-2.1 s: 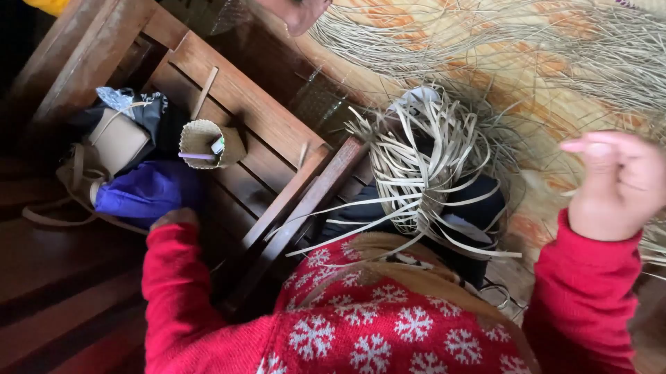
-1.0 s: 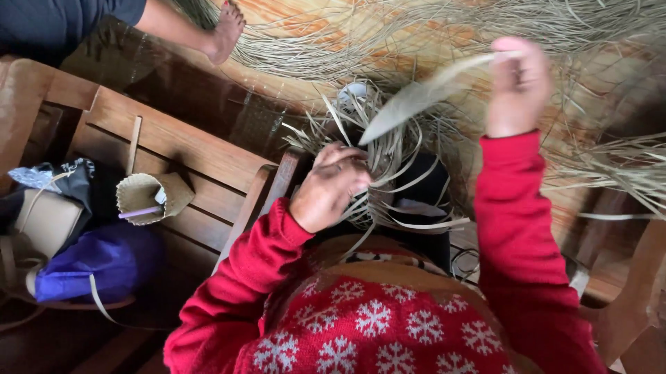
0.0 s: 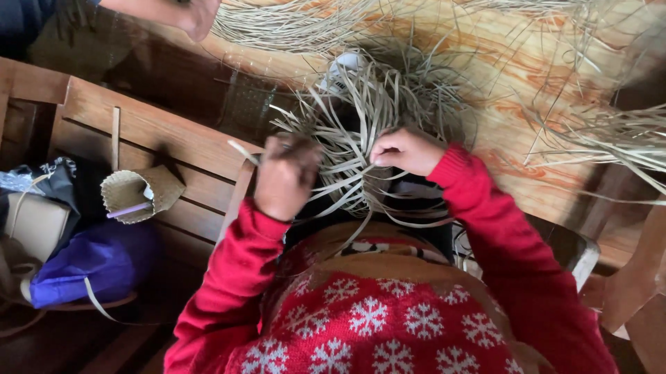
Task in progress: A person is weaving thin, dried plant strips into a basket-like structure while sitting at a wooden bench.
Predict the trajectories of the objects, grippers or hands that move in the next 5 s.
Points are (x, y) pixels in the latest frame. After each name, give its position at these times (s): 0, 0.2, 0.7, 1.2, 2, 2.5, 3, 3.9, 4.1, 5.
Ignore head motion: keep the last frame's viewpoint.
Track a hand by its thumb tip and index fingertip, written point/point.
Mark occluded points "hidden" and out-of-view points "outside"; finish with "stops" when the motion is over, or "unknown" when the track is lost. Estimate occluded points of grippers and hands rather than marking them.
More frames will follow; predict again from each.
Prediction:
left hand: (311, 155)/(318, 155) (362, 175)/(360, 173) (346, 171)/(351, 172) (364, 172)/(358, 170) (359, 169)/(361, 172) (352, 164)/(357, 162) (356, 165)/(360, 163) (364, 158)/(361, 163) (361, 167)/(354, 167) (361, 164)/(357, 163)
right hand: (371, 161)/(379, 160) (369, 162)/(369, 159) (361, 164)/(359, 159) (359, 164)/(359, 159) (369, 150)/(368, 146) (358, 183)/(359, 183) (368, 174)/(374, 178) (359, 155)/(361, 156) (354, 156)/(355, 155) (373, 160)/(378, 151)

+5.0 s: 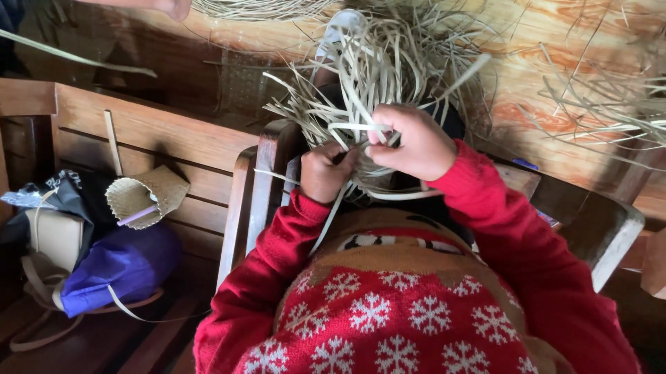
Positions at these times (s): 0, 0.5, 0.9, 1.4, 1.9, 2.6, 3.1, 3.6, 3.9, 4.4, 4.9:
partly woven straw basket: (364, 137) (365, 135) (370, 132) (365, 137) (375, 143) (375, 135) (376, 129) (374, 137) stops
left hand: (360, 153)/(355, 153) (361, 156)/(358, 154) (356, 151)/(351, 160) (358, 148)/(358, 154) (371, 143)/(354, 163) (366, 143)/(359, 139) (373, 151)/(358, 124) (359, 181)/(367, 182) (346, 109)/(341, 124) (354, 167)/(353, 151) (355, 160)/(348, 157)
right hand: (370, 151)/(374, 141) (365, 145)/(370, 141) (373, 139)/(380, 136) (372, 149)/(378, 145) outside/(616, 51) (470, 214)/(427, 163) (371, 202)/(390, 154) (396, 179)/(416, 177) (370, 209)/(372, 204) (357, 206)/(355, 191) (371, 208)/(366, 186)

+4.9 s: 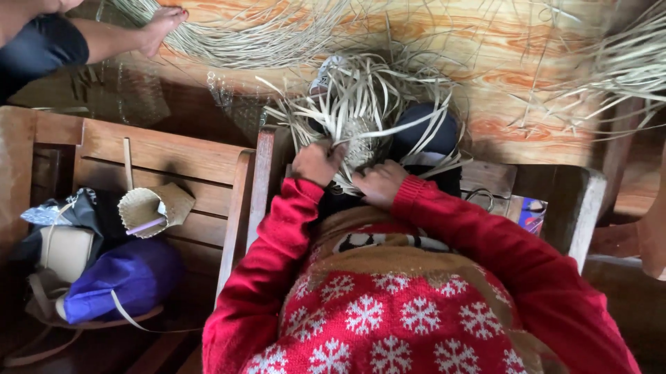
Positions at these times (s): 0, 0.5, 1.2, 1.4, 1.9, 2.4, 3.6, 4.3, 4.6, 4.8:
partly woven straw basket: (358, 135) (356, 135) (367, 152) (366, 152) (354, 146) (351, 154) (349, 162) (354, 150) (351, 150) (344, 150)
left hand: (344, 151)/(339, 151) (347, 149)/(345, 155) (368, 184)/(357, 196) (356, 166)/(349, 182) (353, 161)/(349, 174) (344, 154)/(339, 153) (326, 149)/(323, 145) (350, 152)/(339, 150) (335, 160)/(331, 161) (333, 167)/(331, 172)
right hand: (363, 198)/(357, 178) (398, 102)/(398, 103) (405, 158)/(393, 147) (409, 118)/(447, 48) (351, 148)/(351, 153) (346, 135)/(342, 137) (263, 258)/(241, 248) (358, 159)/(357, 156) (355, 183)/(350, 168) (351, 188)/(352, 160)

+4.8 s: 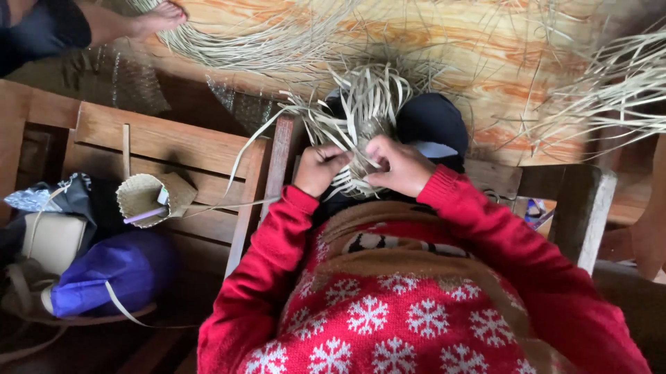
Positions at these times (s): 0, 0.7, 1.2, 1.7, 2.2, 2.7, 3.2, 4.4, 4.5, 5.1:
left hand: (353, 157)/(351, 162) (352, 162)/(353, 166) (359, 170)/(359, 172) (349, 162)/(341, 176) (351, 163)/(356, 156) (352, 161)/(357, 158) (355, 155)/(357, 155) (342, 156)/(347, 160) (342, 150)/(346, 157) (348, 158)/(352, 158)
right hand: (369, 180)/(371, 152) (430, 147)/(410, 136) (359, 151)/(360, 147) (365, 190)/(363, 187) (356, 175)/(377, 173) (362, 172)/(374, 167) (365, 175)/(370, 174) (345, 166)/(353, 163) (356, 182)/(370, 176) (357, 172)/(362, 155)

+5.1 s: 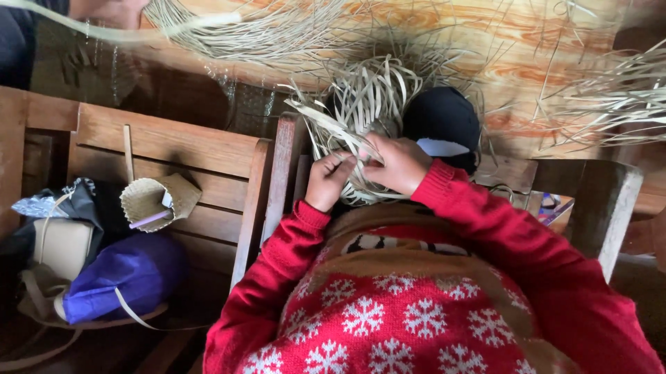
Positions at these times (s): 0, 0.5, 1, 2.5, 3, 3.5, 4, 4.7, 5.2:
left hand: (355, 159)/(360, 158) (361, 162)/(363, 164) (363, 161)/(366, 164) (360, 162)/(363, 157) (360, 149)/(354, 152) (359, 153)/(349, 140) (331, 129)/(348, 148) (175, 74)/(185, 98) (343, 144)/(339, 134)
right hand: (365, 175)/(370, 156) (377, 158)/(374, 147) (343, 150)/(342, 145) (634, 104)/(645, 118) (383, 120)/(375, 119) (356, 148)/(367, 148) (274, 288)/(268, 275) (365, 137)/(374, 124) (372, 136)/(380, 139)

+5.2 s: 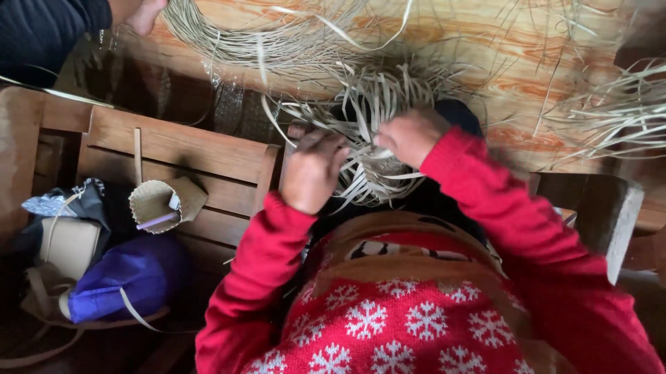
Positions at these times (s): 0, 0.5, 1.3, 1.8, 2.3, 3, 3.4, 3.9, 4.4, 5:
partly woven straw basket: (375, 148) (380, 149) (388, 123) (393, 124) (392, 125) (389, 126) (386, 113) (385, 130) (384, 119) (386, 127)
left hand: (351, 149)/(347, 139) (362, 157)/(359, 163) (372, 153)/(376, 155) (379, 154)/(383, 157) (381, 144)/(385, 148) (372, 140)/(371, 149) (371, 126)/(370, 129) (365, 151)/(363, 151) (364, 147)/(365, 151) (372, 146)/(376, 147)
right hand: (378, 143)/(386, 146) (387, 185)/(387, 189) (391, 170)/(393, 165) (391, 168)/(408, 164) (390, 161)/(404, 160) (360, 132)/(369, 139) (353, 122)/(346, 125) (360, 145)/(365, 142) (377, 164)/(383, 158) (378, 143)/(390, 151)

